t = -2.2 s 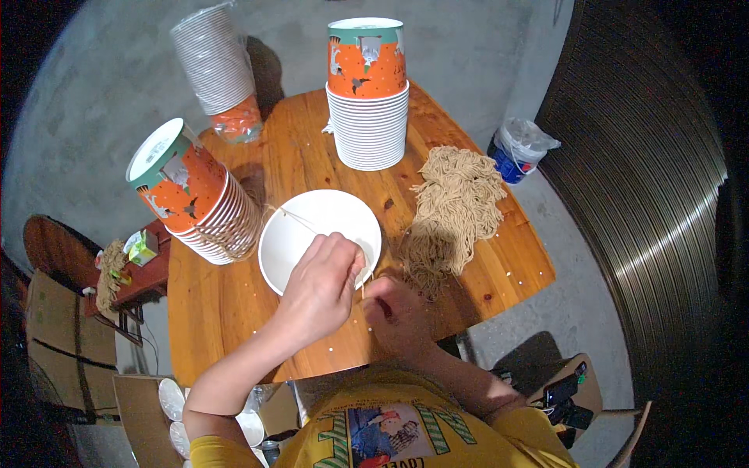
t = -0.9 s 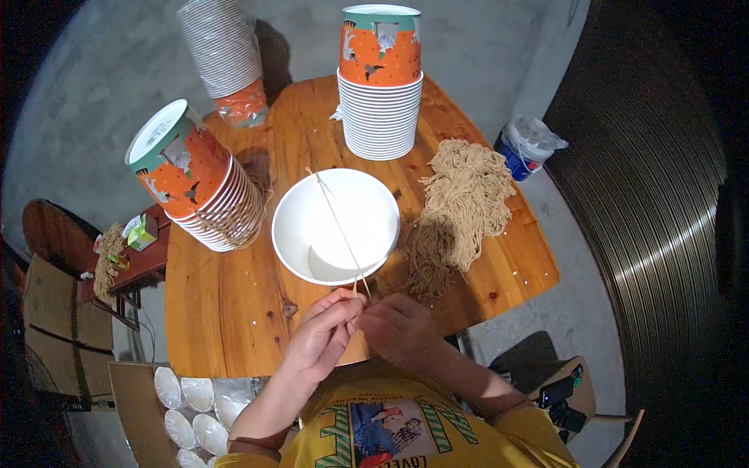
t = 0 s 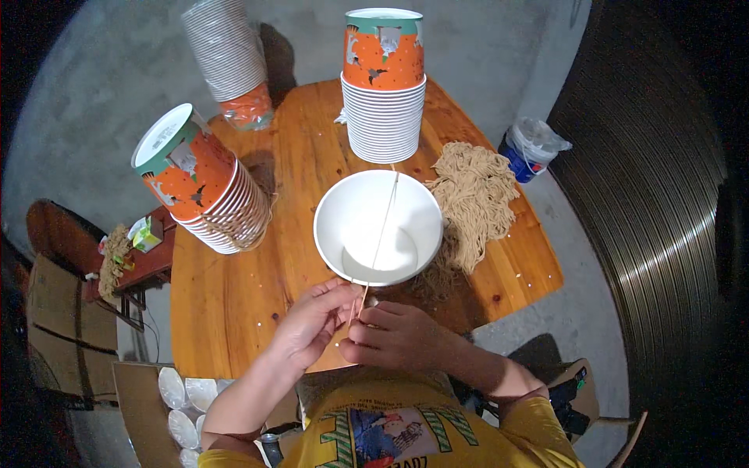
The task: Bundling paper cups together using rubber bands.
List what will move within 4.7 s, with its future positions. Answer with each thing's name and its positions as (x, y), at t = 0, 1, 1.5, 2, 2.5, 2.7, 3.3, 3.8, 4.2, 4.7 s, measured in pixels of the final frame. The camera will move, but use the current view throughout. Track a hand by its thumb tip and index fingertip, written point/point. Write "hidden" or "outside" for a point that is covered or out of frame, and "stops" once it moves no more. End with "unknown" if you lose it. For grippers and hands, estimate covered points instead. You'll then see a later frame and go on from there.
orange and green paper bucket: (378, 228) (355, 224) (140, 136) (170, 147) (183, 158) stops
orange and green paper bucket: (384, 51) (384, 51) (384, 51) (384, 51) (384, 51) (384, 51) (387, 45) (383, 37) outside (328, 211)
piece of tan twine: (380, 242) (270, 155) (219, 114) (212, 163) hidden hidden hidden hidden hidden hidden
left hand: (354, 288)/(360, 289) (298, 293)/(273, 220) (153, 200)/(57, 165) (155, 149)/(118, 119) (171, 168)/(131, 141) (170, 173)/(131, 147) (172, 167)/(131, 146) (180, 210)/(147, 195) (309, 125)/(286, 85) (322, 248)/(320, 220)
right hand: (361, 355)/(354, 350) (424, 205)/(423, 201) (226, 93)/(218, 97) (232, 117)/(224, 118) (276, 145)/(275, 142) (339, 65)/(335, 50) (396, 29)/(400, 14) (396, 5)/(401, 1) outside (451, 210)/(450, 203)

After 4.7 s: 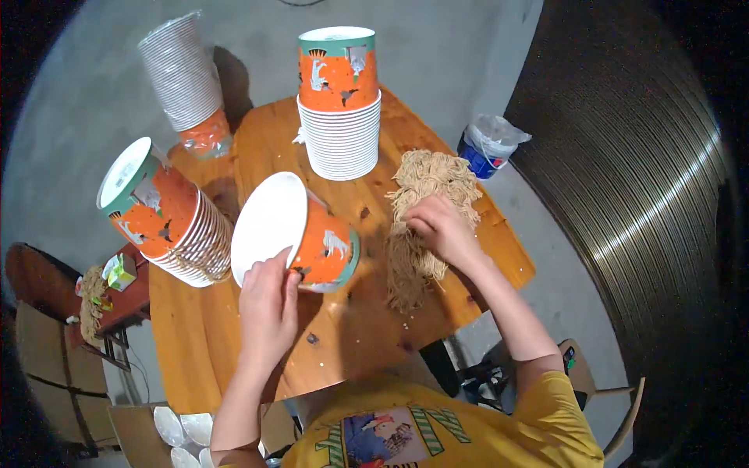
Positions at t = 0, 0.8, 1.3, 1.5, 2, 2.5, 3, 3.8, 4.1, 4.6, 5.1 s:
piece of tan twine: hidden (386, 235) (353, 258) (364, 283) (370, 301) (337, 330) (341, 331) (336, 322) (339, 316) (340, 287) (342, 284)
left hand: (295, 276)/(289, 248) (322, 300)/(325, 269) (353, 276)/(347, 246) (353, 291)/(359, 279) (337, 331)/(346, 337) (331, 326)/(333, 339) (337, 336)/(333, 339) (329, 333)/(326, 325) (322, 328)/(322, 317) (318, 302)/(315, 285) unknown
right hand: (416, 220)/(414, 213) (387, 236)/(390, 227) (368, 260)/(367, 251) (371, 262)/(373, 257) (406, 270)/(408, 262) (346, 332)/(343, 323) (348, 328)/(349, 324) (343, 323)/(343, 325) (344, 317)/(348, 320) (346, 292)/(353, 296) (347, 288)/(354, 293)

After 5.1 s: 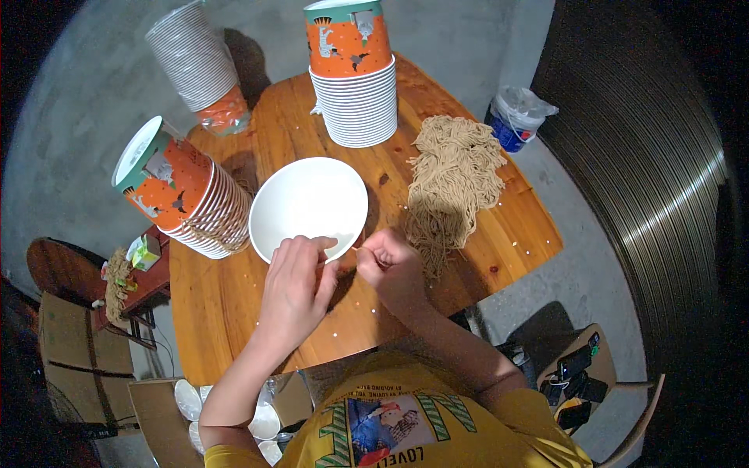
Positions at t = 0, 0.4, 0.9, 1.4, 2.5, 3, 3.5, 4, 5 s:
piece of tan twine: (355, 249) (355, 247) (353, 246) (362, 248) (365, 240) (370, 232) (368, 222) (359, 230) (368, 241)
right hand: (360, 254)/(367, 259) (358, 249)/(363, 255) (354, 249)/(358, 253) (373, 235)/(375, 233) (366, 206)/(361, 209) (377, 200)/(369, 205) (371, 247)/(380, 245) (370, 253)/(365, 245) (377, 241)/(386, 242)

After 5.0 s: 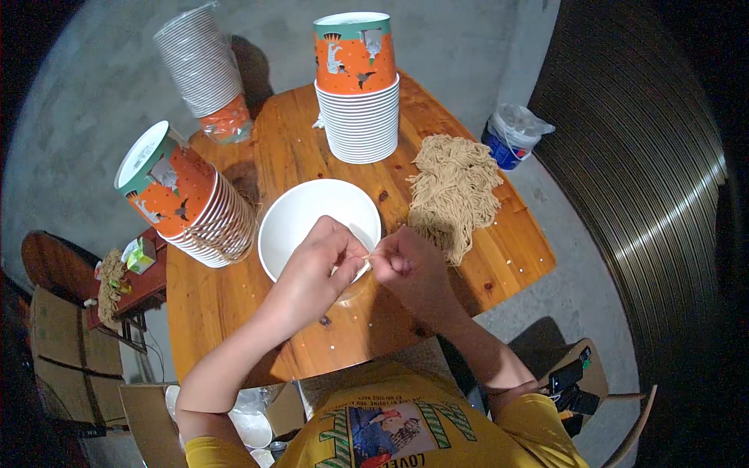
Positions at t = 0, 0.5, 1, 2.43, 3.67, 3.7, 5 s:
left hand: (356, 263)/(358, 254) (356, 258)/(351, 253) (353, 256)/(346, 255) (355, 255)/(348, 225) (357, 256)/(352, 223) stops

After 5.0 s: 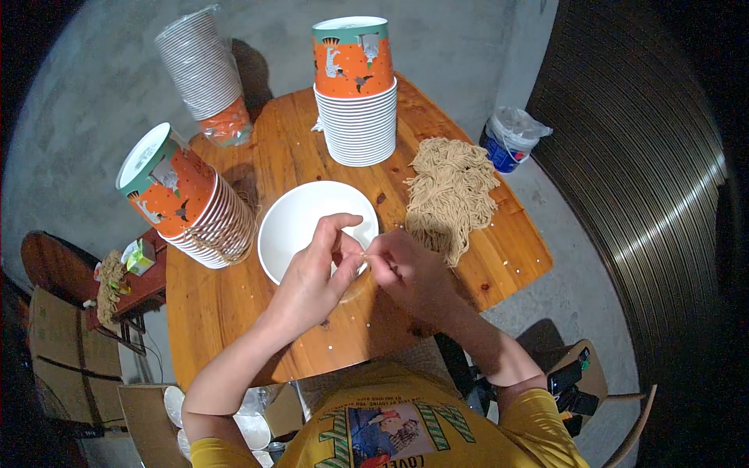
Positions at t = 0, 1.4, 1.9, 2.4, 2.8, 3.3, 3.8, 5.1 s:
orange and green paper bucket: (317, 235) (317, 235) (309, 238) (311, 239) (314, 230) (323, 221) (318, 220) (305, 252)
piece of tan twine: (364, 255) (356, 276) (354, 293) (351, 303) (342, 318) (322, 318) (318, 335) (366, 232)
left hand: (357, 259)/(354, 224) (354, 260)/(347, 259) (308, 295)/(307, 287) (354, 308)/(362, 305) (336, 284)/(349, 283) (314, 276)/(328, 277) (373, 293)/(356, 247) (364, 326)/(364, 324)
right hand: (376, 259)/(379, 252) (358, 292)/(363, 296) (356, 322)/(356, 322) (359, 338)/(357, 329) (354, 352)/(360, 349) (339, 359)/(334, 350) (338, 427)/(320, 409) (405, 247)/(389, 253)

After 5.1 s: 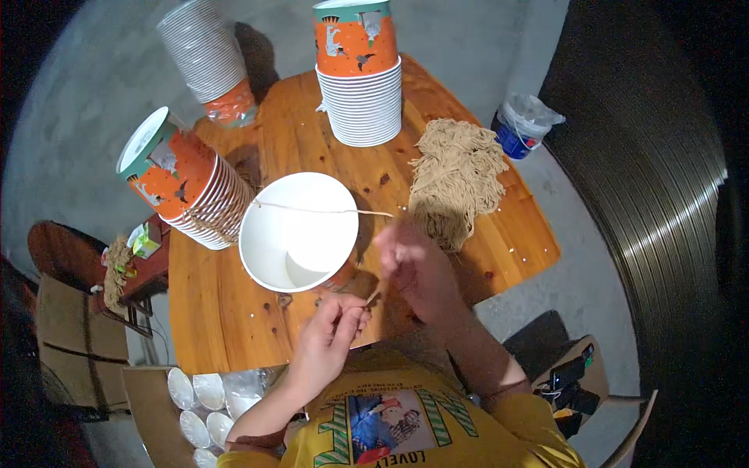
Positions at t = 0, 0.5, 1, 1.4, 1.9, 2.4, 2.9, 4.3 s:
orange and green paper bucket: (300, 233) (300, 233) (300, 228) (306, 228) (295, 221) (296, 223) (296, 223) (316, 243)
piece of tan twine: (363, 213) (354, 211) (349, 202) (334, 182) (334, 183) (337, 186) (340, 186) (335, 207)
left hand: (358, 311)/(359, 309) (351, 301)/(337, 293) (317, 272)/(316, 259) (277, 256)/(282, 242) (290, 273)/(301, 245) (299, 273)/(307, 248) (309, 278)/(321, 240) (346, 256)/(343, 258)
right hand: (403, 229)/(387, 235) (364, 306)/(363, 292) (371, 274)/(376, 274) (341, 266)/(343, 262) (336, 271)/(337, 267) (339, 262)/(342, 259) (343, 260)/(347, 264) (382, 251)/(383, 252)

